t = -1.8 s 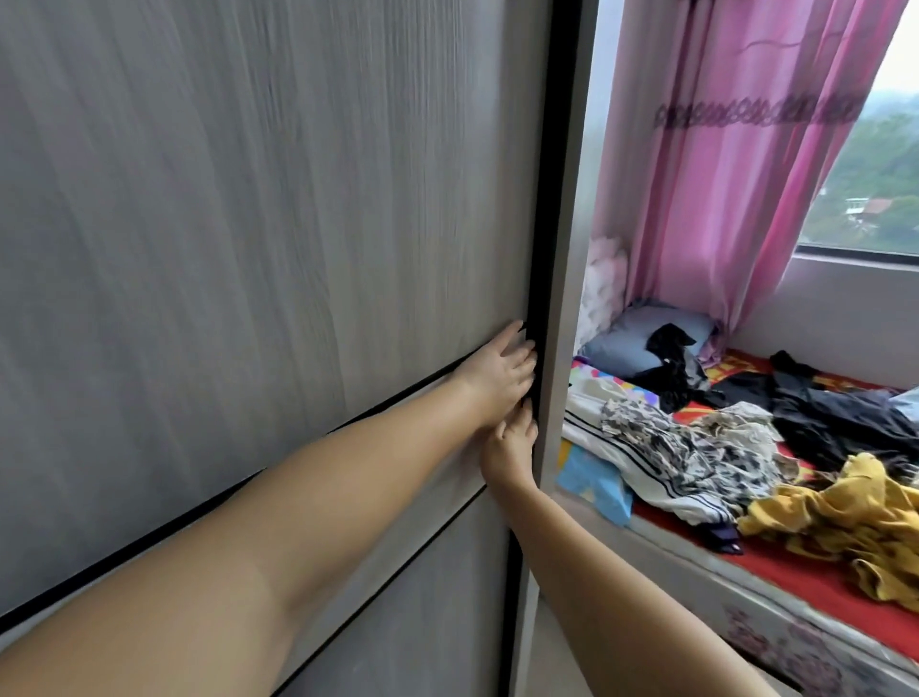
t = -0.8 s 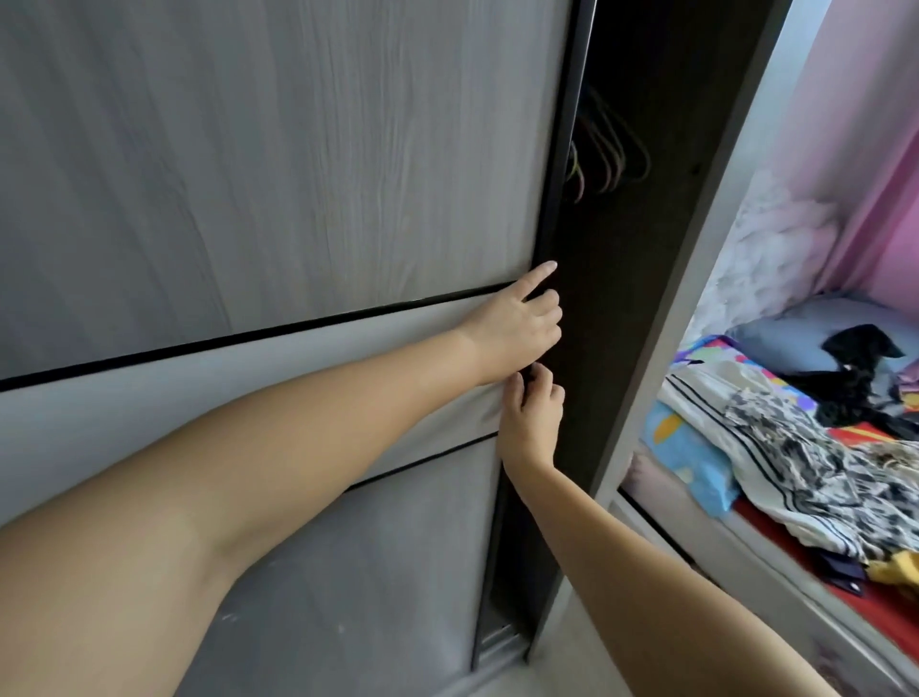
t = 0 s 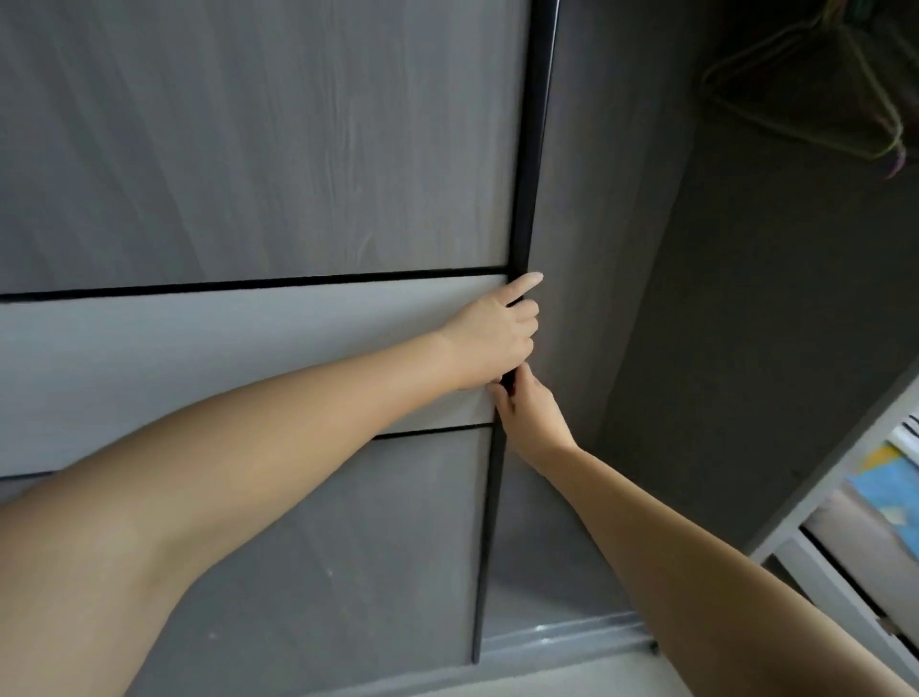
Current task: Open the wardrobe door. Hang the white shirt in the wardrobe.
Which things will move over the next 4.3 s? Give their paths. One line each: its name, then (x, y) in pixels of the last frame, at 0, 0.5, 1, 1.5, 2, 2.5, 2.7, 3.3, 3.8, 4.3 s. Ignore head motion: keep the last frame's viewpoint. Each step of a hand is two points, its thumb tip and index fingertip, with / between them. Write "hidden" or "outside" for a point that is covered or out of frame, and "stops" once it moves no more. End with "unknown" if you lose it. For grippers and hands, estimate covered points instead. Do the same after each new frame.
grey sliding wardrobe door: (258, 338) (29, 380) outside (180, 379) hidden hidden hidden hidden hidden hidden
left hand: (502, 349)/(502, 334) (353, 356)/(353, 358) (304, 364)/(304, 361) (508, 409)/(488, 416) outside unknown
right hand: (493, 381)/(499, 377) (362, 408)/(366, 398) (310, 414)/(317, 403) (542, 418)/(544, 444) outside unknown

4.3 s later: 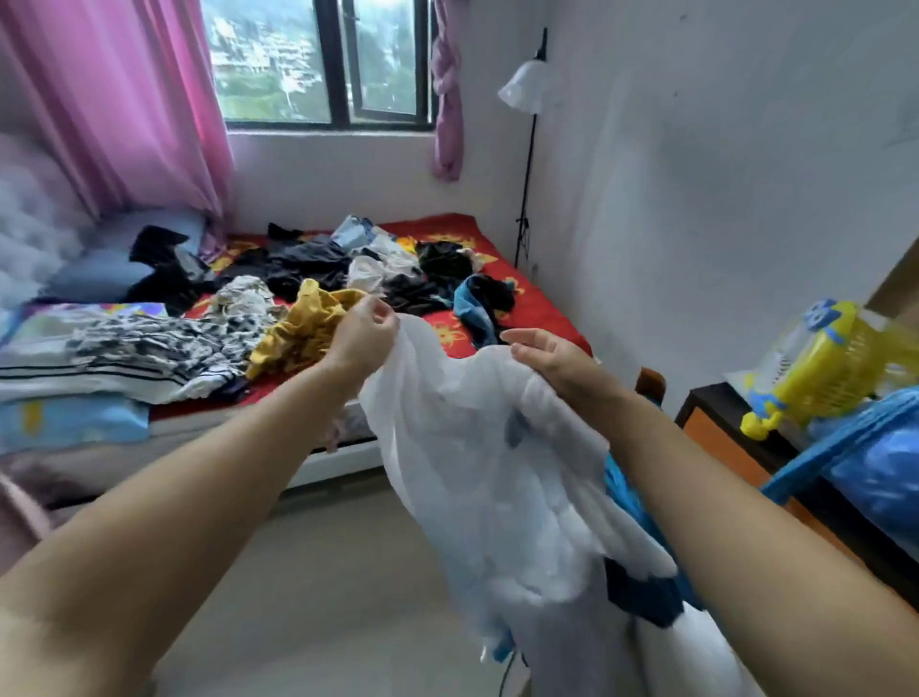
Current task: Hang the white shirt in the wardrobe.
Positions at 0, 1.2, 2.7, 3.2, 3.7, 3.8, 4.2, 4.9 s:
white shirt: (503, 489) outside outside outside outside outside outside outside
left hand: (392, 313)/(394, 317) outside outside outside unknown
right hand: (513, 348)/(502, 342) (87, 429)/(87, 424) outside outside outside outside unknown

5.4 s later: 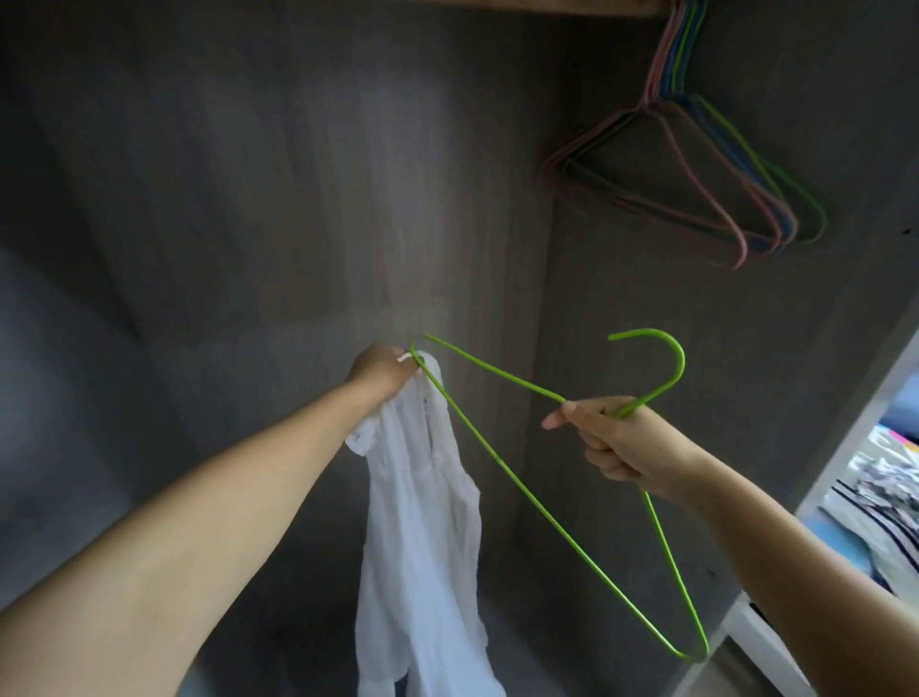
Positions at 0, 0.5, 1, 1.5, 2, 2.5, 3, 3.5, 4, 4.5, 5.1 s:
white shirt: (419, 532) (410, 526) (424, 510) (453, 522) (466, 502) (453, 515) (424, 508) (425, 488) (414, 474) (208, 383) (75, 403)
lime green hanger: (589, 474) (532, 490) (507, 437) (488, 437) (445, 388) (450, 396) (428, 380) (397, 372) (348, 365) outside outside
left hand: (418, 358)/(410, 378) (475, 394)/(459, 407) (455, 345)/(460, 348) (449, 350)/(462, 355) (384, 347)/(391, 352) (391, 342)/(397, 342) (374, 344)/(382, 335) (344, 321)/(350, 311) (305, 341)/(295, 346) (108, 258)/(115, 238) outside
right hand: (564, 405)/(547, 426) (498, 417)/(483, 442) (512, 417)/(494, 412) (460, 420)/(470, 459) (598, 419)/(593, 431) (567, 415)/(577, 404) (509, 396)/(495, 404) (429, 326)/(429, 331) (374, 299)/(375, 319) (29, 134)/(26, 152) outside

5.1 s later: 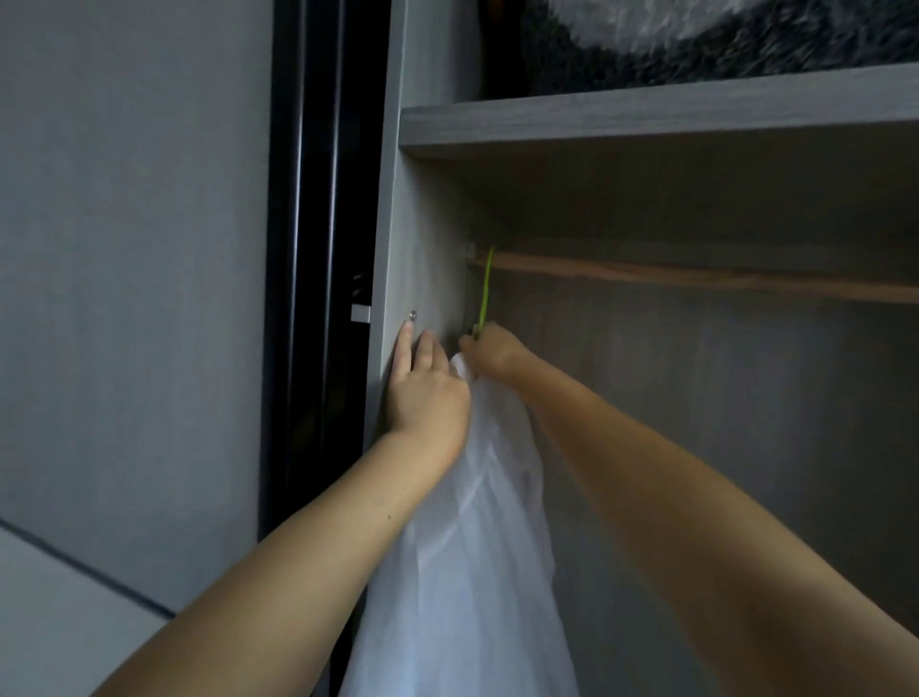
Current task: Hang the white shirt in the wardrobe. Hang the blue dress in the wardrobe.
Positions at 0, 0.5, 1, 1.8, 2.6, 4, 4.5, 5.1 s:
white shirt: (467, 553) (551, 554) stops
left hand: (450, 375)/(449, 340) (540, 440)/(542, 423) outside unknown
right hand: (464, 339)/(468, 350) (597, 411)/(597, 422) outside unknown

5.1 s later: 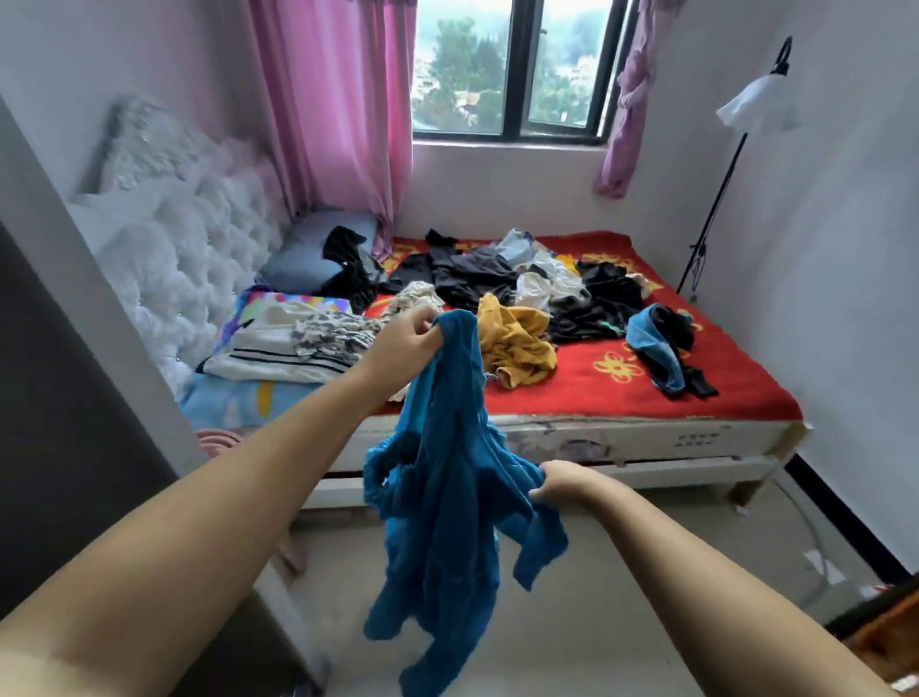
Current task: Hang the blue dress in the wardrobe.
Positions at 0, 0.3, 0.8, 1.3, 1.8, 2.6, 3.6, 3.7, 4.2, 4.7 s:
blue dress: (452, 496) (421, 508) (356, 518) (36, 675) outside outside outside outside outside outside
left hand: (457, 321)/(452, 337) (362, 329)/(345, 355) (247, 345)/(257, 360) outside unknown
right hand: (531, 500)/(536, 494) (521, 420)/(516, 425) (449, 366)/(461, 369) outside outside outside outside outside outside unknown

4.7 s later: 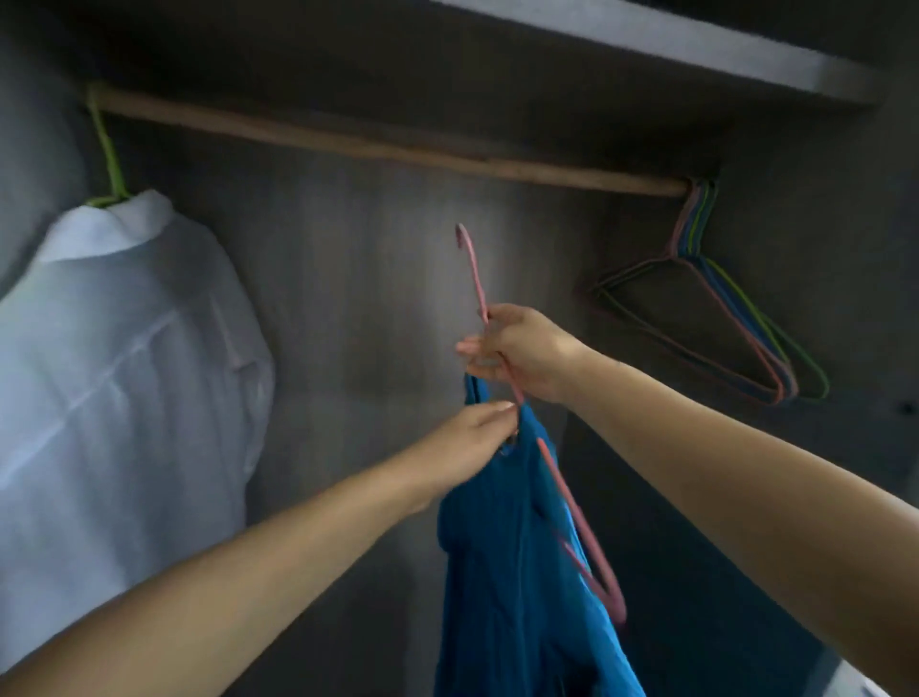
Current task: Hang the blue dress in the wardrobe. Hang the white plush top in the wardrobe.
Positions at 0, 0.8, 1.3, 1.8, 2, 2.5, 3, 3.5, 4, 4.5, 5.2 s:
blue dress: (517, 575) (250, 426) (193, 453) (193, 453) hidden hidden hidden hidden hidden hidden hidden
pink hanger: (524, 431) (178, 270) (131, 235) hidden hidden hidden hidden hidden hidden hidden hidden
left hand: (520, 409)/(535, 431) (160, 276)/(166, 239) (136, 300)/(133, 227) (502, 408)/(510, 406) (666, 532)/(674, 532) unknown
right hand: (476, 348)/(467, 322) (161, 205)/(183, 203) (173, 235)/(193, 212) (577, 425)/(577, 423) (769, 604)/(775, 604) unknown

